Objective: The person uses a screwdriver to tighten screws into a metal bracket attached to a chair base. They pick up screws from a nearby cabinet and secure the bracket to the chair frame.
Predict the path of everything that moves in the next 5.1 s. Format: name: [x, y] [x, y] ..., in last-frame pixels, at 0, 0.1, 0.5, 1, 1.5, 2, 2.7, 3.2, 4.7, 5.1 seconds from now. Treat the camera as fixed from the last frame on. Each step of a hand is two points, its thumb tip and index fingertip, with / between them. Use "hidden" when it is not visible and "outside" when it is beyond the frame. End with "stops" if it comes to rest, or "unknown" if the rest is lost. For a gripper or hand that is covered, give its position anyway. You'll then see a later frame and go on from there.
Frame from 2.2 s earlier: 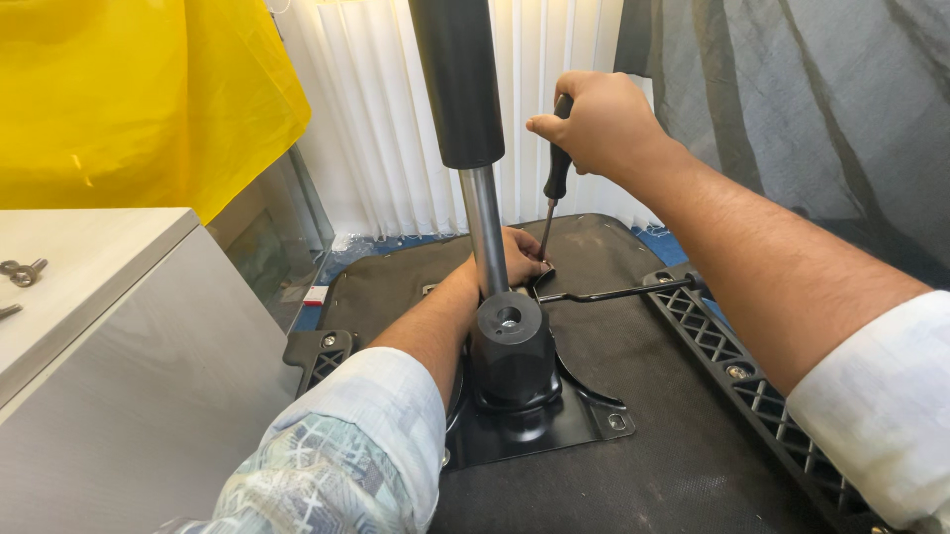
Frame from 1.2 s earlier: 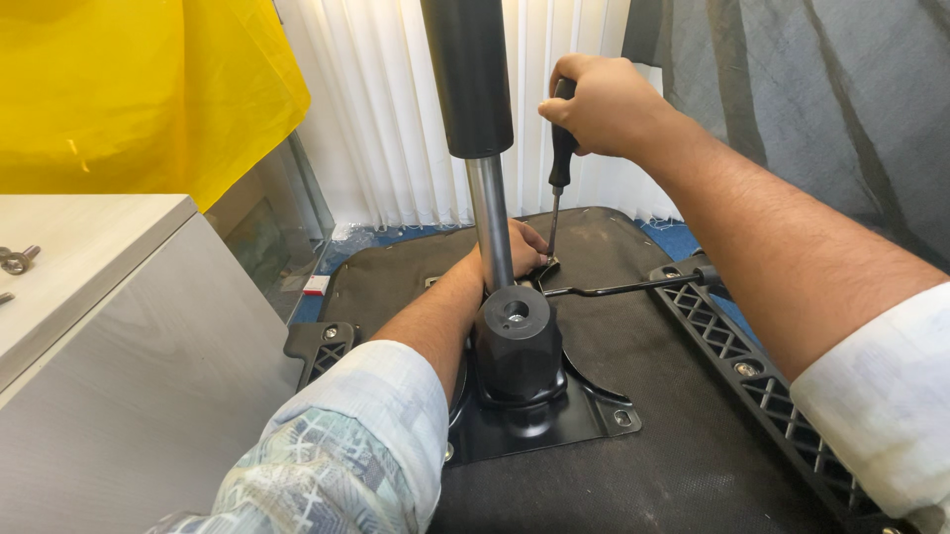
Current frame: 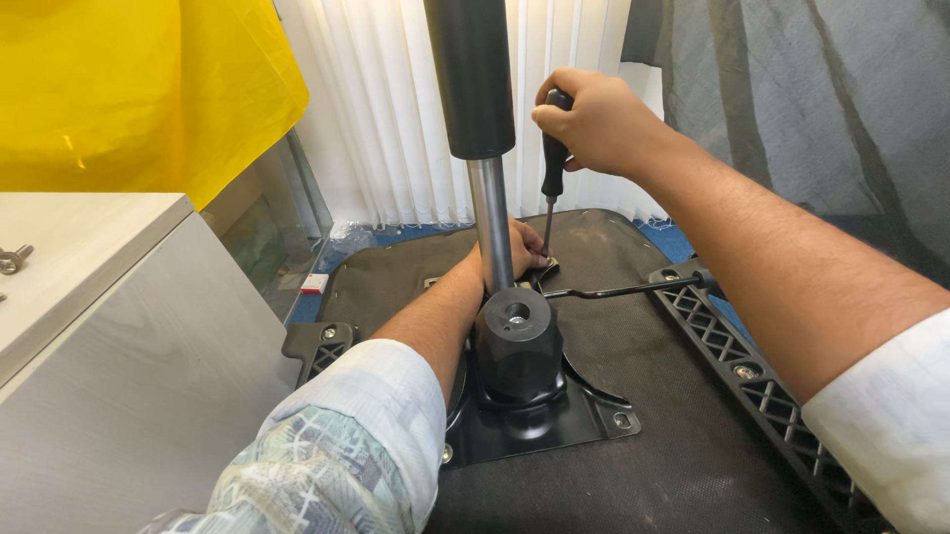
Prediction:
right hand: [541, 117]/[545, 114] [538, 115]/[562, 117] [540, 100]/[533, 110] [549, 110]/[563, 122] [541, 112]/[559, 105] [548, 124]/[568, 101] [525, 121]/[548, 121] [534, 126]/[543, 91] [552, 124]/[567, 128] [553, 128]/[572, 114]

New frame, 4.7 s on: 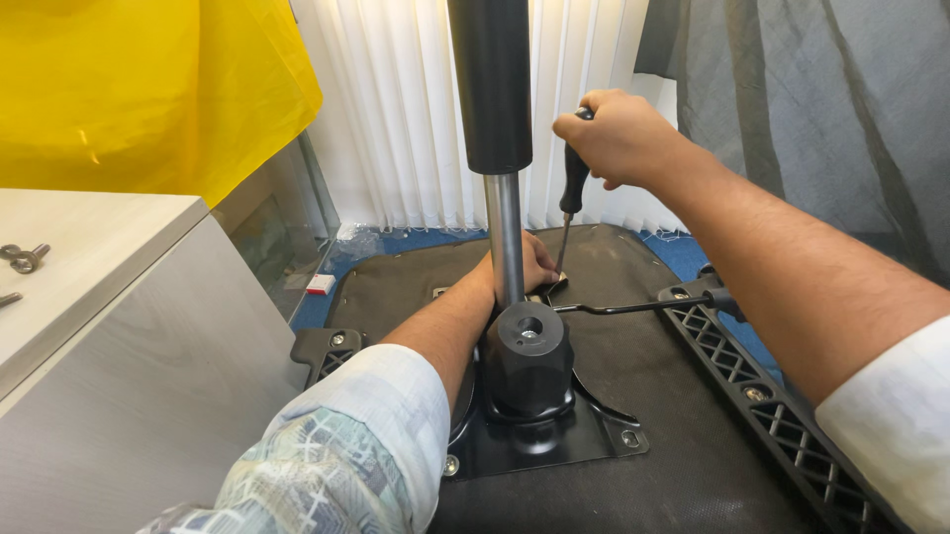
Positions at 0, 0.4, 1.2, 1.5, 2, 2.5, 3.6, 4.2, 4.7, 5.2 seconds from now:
black-handled screwdriver: [573, 197] [575, 200] [570, 197] [561, 200] [563, 199] [569, 183] [636, 301] [547, 330] [315, 296] [246, 273]
left hand: [555, 276]/[551, 270] [550, 277]/[551, 268] [552, 276]/[548, 267] [552, 274]/[548, 266] [551, 274]/[549, 266] [553, 269]/[548, 263] [450, 264]/[445, 260] [199, 256]/[207, 248] [57, 268]/[56, 256] [53, 267]/[72, 250]
right hand: [568, 131]/[582, 136] [569, 135]/[588, 121] [557, 123]/[589, 141] [539, 121]/[535, 106] [554, 125]/[554, 144] [557, 96]/[578, 119] [527, 232]/[534, 242] [381, 274]/[397, 280] [171, 242]/[187, 246] [102, 237]/[133, 226]

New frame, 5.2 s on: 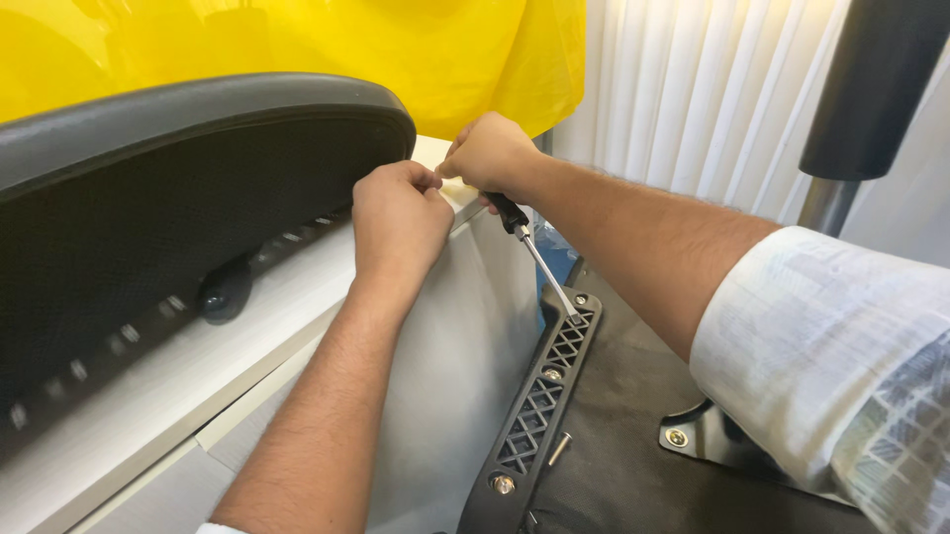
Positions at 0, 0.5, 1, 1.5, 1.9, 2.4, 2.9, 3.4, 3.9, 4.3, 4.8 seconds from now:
black-handled screwdriver: [520, 228] [511, 210] [523, 211] [714, 261] [925, 375] outside outside outside outside outside outside
silver screw: hidden hidden hidden [556, 201] [717, 282] [817, 324] [927, 371] outside outside [938, 484] outside
left hand: [429, 190]/[437, 181] [415, 190]/[433, 178] [410, 194]/[424, 180] [541, 215]/[550, 199] [720, 293]/[716, 285] [782, 330]/[777, 337] [941, 414]/[917, 368] [944, 455]/[938, 413] [934, 473]/[936, 457] [921, 485]/[917, 473] [937, 501]/[926, 473]
right hand: [441, 177]/[457, 173] [434, 176]/[456, 179] [443, 169]/[461, 172] [569, 167]/[569, 185] [741, 246]/[734, 255] [767, 307]/[761, 298] [934, 345]/[941, 349] [945, 349]/[925, 357] outside/[949, 242] outside outside

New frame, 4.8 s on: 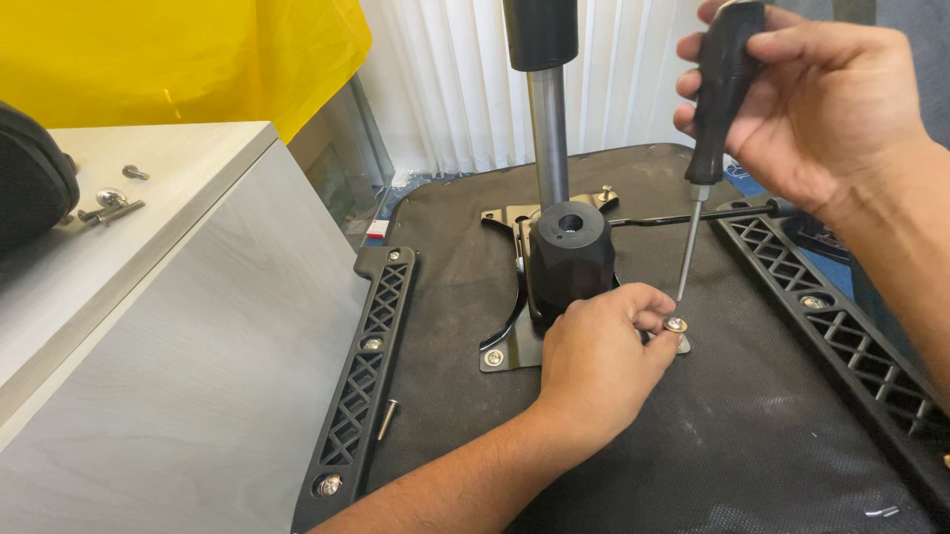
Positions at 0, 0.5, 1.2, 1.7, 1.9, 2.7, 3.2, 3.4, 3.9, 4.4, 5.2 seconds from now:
black-handled screwdriver: [705, 166] [715, 173] [725, 186] [726, 202] [710, 201] [708, 208] [693, 208] [688, 209] [693, 211] [689, 211] [695, 216]
silver screw: [675, 325] [674, 326] [673, 327] [679, 342] [669, 332] [668, 339] stops
left hand: [674, 337]/[668, 317] [676, 337]/[667, 322] [675, 338]/[664, 319] [673, 346]/[671, 324] [683, 338]/[666, 324] [672, 345]/[659, 329] [684, 344]/[660, 331] [681, 341]/[659, 336] [684, 346]/[661, 337] [671, 342]/[664, 329] [675, 342]/[660, 338]
right hand: [761, 42]/[718, 17] [782, 8]/outside [783, 43]/outside [826, 46]/outside [791, 60]/[741, 5] [719, 77]/[682, 38] [678, 91]/[661, 53] [725, 60]/[675, 35] [672, 101]/[668, 54] [684, 96]/[651, 48] [707, 71]/[660, 36]

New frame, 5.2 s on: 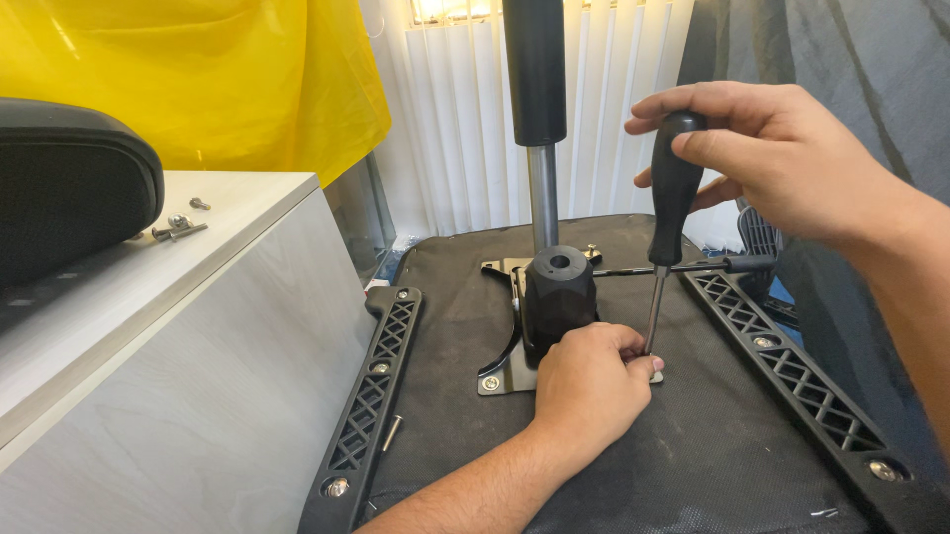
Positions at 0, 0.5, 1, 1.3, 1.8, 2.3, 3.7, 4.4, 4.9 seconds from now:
black-handled screwdriver: [665, 248] [666, 251] [665, 249] [670, 247] [676, 250] [682, 256] [682, 247] [675, 255] [666, 256]
right hand: [669, 141]/[635, 115] [682, 152]/[635, 131] [654, 164]/[658, 151] [668, 131]/[639, 110] [685, 144]/[645, 102] [688, 151]/[650, 141] [682, 139]/[656, 118] [666, 172]/[671, 150] [663, 169]/[647, 134]

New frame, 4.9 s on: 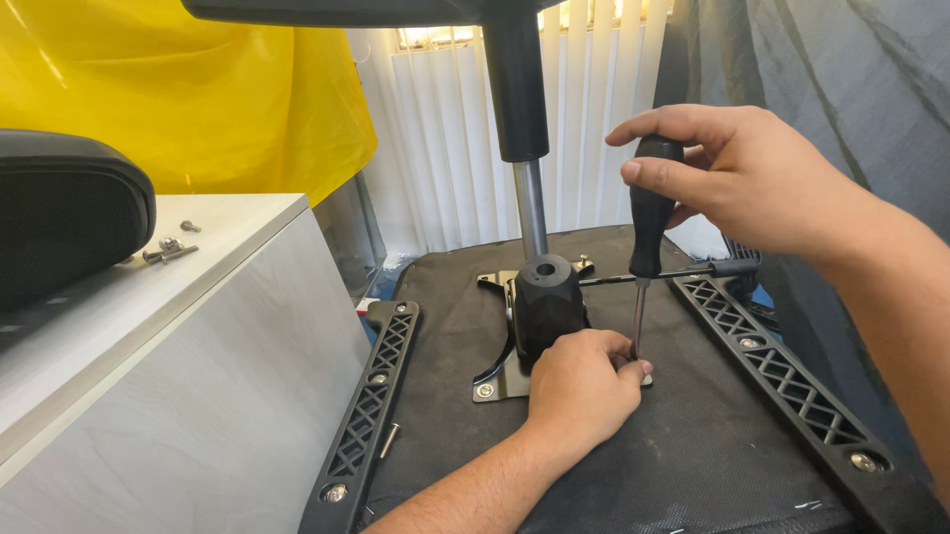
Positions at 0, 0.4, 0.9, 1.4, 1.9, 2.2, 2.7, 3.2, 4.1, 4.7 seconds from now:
right hand: [638, 179]/[623, 146] [650, 161]/[604, 137] [645, 154]/[628, 171] [640, 171]/[650, 165] [631, 193]/[645, 166] [667, 155]/[623, 108] [631, 172]/[626, 160] [624, 182]/[626, 166] [647, 157]/[613, 122] [637, 161]/[618, 131]

